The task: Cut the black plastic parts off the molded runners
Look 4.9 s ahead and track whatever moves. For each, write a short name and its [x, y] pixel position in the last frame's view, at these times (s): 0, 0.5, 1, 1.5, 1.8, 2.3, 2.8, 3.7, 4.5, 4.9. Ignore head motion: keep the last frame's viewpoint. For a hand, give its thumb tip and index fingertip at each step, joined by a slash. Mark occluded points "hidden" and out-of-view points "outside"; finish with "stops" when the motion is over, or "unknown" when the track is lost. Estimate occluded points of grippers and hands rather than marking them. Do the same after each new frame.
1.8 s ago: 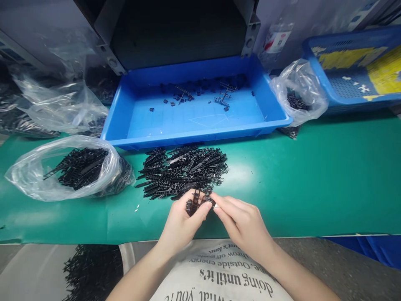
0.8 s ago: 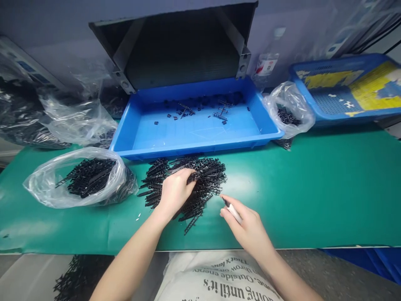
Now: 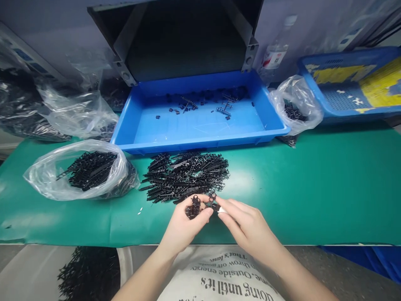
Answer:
white-handled trimming knife: [221, 210] [218, 212] [221, 205] [241, 206] [234, 195] [241, 202] [219, 205] [215, 208] [231, 179] [235, 177]
bunch of black plastic strips: [194, 208] [194, 209] [195, 201] [198, 178] [205, 198] [201, 203] [194, 201] [195, 205] [180, 195] [182, 196]
left hand: [210, 207]/[209, 201] [209, 206]/[207, 204] [204, 196]/[202, 194] [200, 176]/[203, 173] [204, 191]/[210, 186] [214, 203]/[216, 200] [209, 201]/[208, 196] [210, 202]/[206, 207] [196, 191]/[193, 197] [196, 191]/[194, 192]
right hand: [223, 211]/[211, 199] [221, 213]/[210, 200] [226, 208]/[215, 194] [232, 203]/[225, 190] [222, 192]/[216, 189] [227, 185]/[231, 198] [222, 207]/[210, 193] [218, 210]/[208, 198] [225, 181]/[222, 174] [225, 179]/[224, 175]

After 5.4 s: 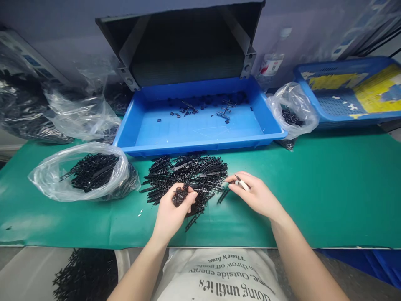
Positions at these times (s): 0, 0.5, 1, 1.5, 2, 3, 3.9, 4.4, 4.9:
white-handled trimming knife: [243, 185] [226, 198] [216, 208] [213, 206] [229, 165] [231, 196] [217, 208] [231, 177] [231, 211]
bunch of black plastic strips: [180, 196] [194, 201] [194, 204] [193, 203] [187, 205] [199, 202] [197, 203] [184, 199] [194, 198]
left hand: [196, 192]/[192, 195] [210, 201]/[207, 201] [208, 204]/[204, 203] [206, 201]/[203, 203] [201, 205]/[198, 204] [214, 206]/[210, 203] [211, 203]/[206, 207] [199, 196]/[196, 198] [202, 197]/[205, 199]
right hand: [229, 185]/[225, 184] [223, 199]/[212, 190] [219, 209]/[208, 199] [216, 209]/[206, 198] [224, 168]/[223, 166] [224, 197]/[215, 190] [220, 210]/[209, 199] [226, 180]/[223, 173] [234, 194]/[219, 199]

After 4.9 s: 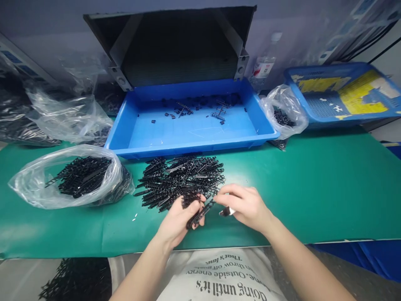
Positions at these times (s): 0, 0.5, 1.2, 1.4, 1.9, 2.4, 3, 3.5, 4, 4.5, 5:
white-handled trimming knife: [228, 212] [219, 209] [214, 210] [212, 205] [226, 174] [223, 192] [216, 209] [213, 209] [218, 183] [233, 175] [218, 191]
bunch of black plastic strips: [191, 201] [194, 204] [193, 204] [191, 202] [179, 202] [195, 204] [194, 203] [193, 204] [181, 203] [168, 196] [192, 201]
left hand: [199, 199]/[202, 201] [210, 205]/[205, 211] [206, 206]/[203, 216] [202, 201]/[200, 211] [193, 201]/[189, 202] [209, 205]/[206, 203] [207, 204]/[203, 208] [205, 206]/[203, 208] [194, 200]/[193, 202] [182, 195]/[182, 193] [206, 206]/[200, 200]
right hand: [230, 194]/[216, 200] [222, 209]/[209, 198] [217, 212]/[206, 201] [215, 205]/[206, 193] [218, 176]/[217, 176] [212, 196]/[212, 202] [219, 210]/[205, 200] [217, 210]/[205, 201] [214, 186]/[211, 175] [223, 178]/[220, 180] [209, 193]/[206, 195]

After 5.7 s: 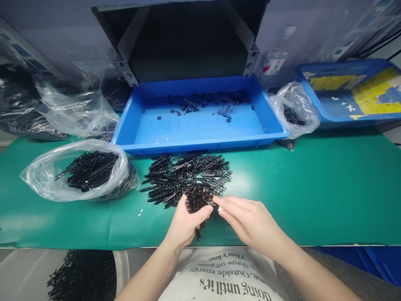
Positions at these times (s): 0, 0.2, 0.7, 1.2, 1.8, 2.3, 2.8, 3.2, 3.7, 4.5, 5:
white-handled trimming knife: [219, 208] [220, 209] [216, 206] [234, 195] [231, 194] [234, 192] [250, 210] [228, 213] [225, 216] [227, 182] [223, 184]
bunch of black plastic strips: [199, 200] [200, 199] [196, 199] [104, 183] hidden hidden hidden hidden hidden hidden hidden
bunch of black plastic strips: hidden hidden hidden hidden hidden [206, 193] [223, 213] [217, 205] [216, 207] [195, 205] [196, 211]
left hand: [212, 204]/[204, 197] [212, 204]/[204, 196] [210, 201]/[202, 199] [122, 177]/[115, 176] [83, 167]/[75, 160] [204, 203]/[208, 196] [219, 219]/[227, 211] [220, 211]/[214, 205] [221, 212]/[213, 207] [203, 204]/[196, 209] [209, 203]/[198, 219]
right hand: [224, 210]/[211, 201] [224, 210]/[210, 201] [221, 209]/[209, 198] [226, 196]/[224, 188] [225, 192]/[222, 187] [225, 190]/[224, 191] [232, 207]/[239, 220] [231, 215]/[216, 204] [229, 216]/[215, 204] [223, 185]/[221, 178] [222, 185]/[220, 185]

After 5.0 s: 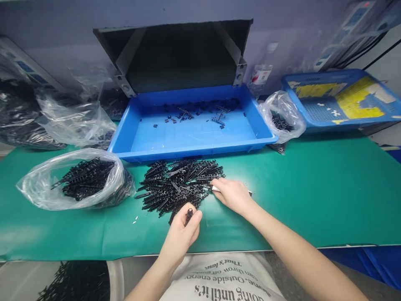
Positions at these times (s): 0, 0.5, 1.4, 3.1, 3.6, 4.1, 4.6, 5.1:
white-handled trimming knife: [217, 189] [219, 229] [210, 214] [222, 180] [218, 198] [213, 209] [210, 210] [221, 182]
bunch of black plastic strips: [189, 216] [186, 214] [189, 212] [170, 208] [190, 205] [192, 206] [189, 209] [176, 211]
left hand: [200, 208]/[191, 224] [201, 205]/[206, 201] [203, 208]/[206, 218] [184, 199]/[185, 198] [207, 203]/[207, 201] [206, 205]/[204, 215] [205, 205]/[200, 212] [189, 203]/[188, 204]
right hand: [216, 190]/[214, 190] [213, 221]/[205, 225] [214, 214]/[201, 205] [214, 182]/[212, 181] [216, 200]/[206, 191] [216, 208]/[204, 198] [213, 211]/[203, 200] [214, 186]/[211, 176]

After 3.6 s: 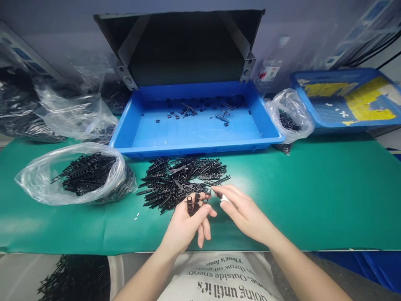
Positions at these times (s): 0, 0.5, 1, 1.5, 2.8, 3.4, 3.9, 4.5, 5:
white-handled trimming knife: [223, 198] [217, 209] [214, 210] [225, 181] [217, 208] [215, 209] [209, 204] [228, 182] [231, 177]
bunch of black plastic strips: [194, 204] [195, 205] [193, 208] [179, 210] [190, 205] [194, 208] [188, 205] [183, 208] [187, 188]
left hand: [211, 203]/[210, 200] [210, 205]/[208, 215] [209, 204]/[204, 211] [192, 202]/[191, 203] [209, 203]/[205, 199] [210, 203]/[207, 204] [204, 199]/[198, 204] [199, 202]/[198, 205] unknown
right hand: [221, 200]/[211, 191] [221, 208]/[208, 197] [218, 210]/[207, 199] [217, 184]/[214, 174] [219, 209]/[208, 198] [218, 210]/[208, 200] [210, 204]/[203, 194] [227, 184]/[224, 180] [216, 209]/[216, 213]

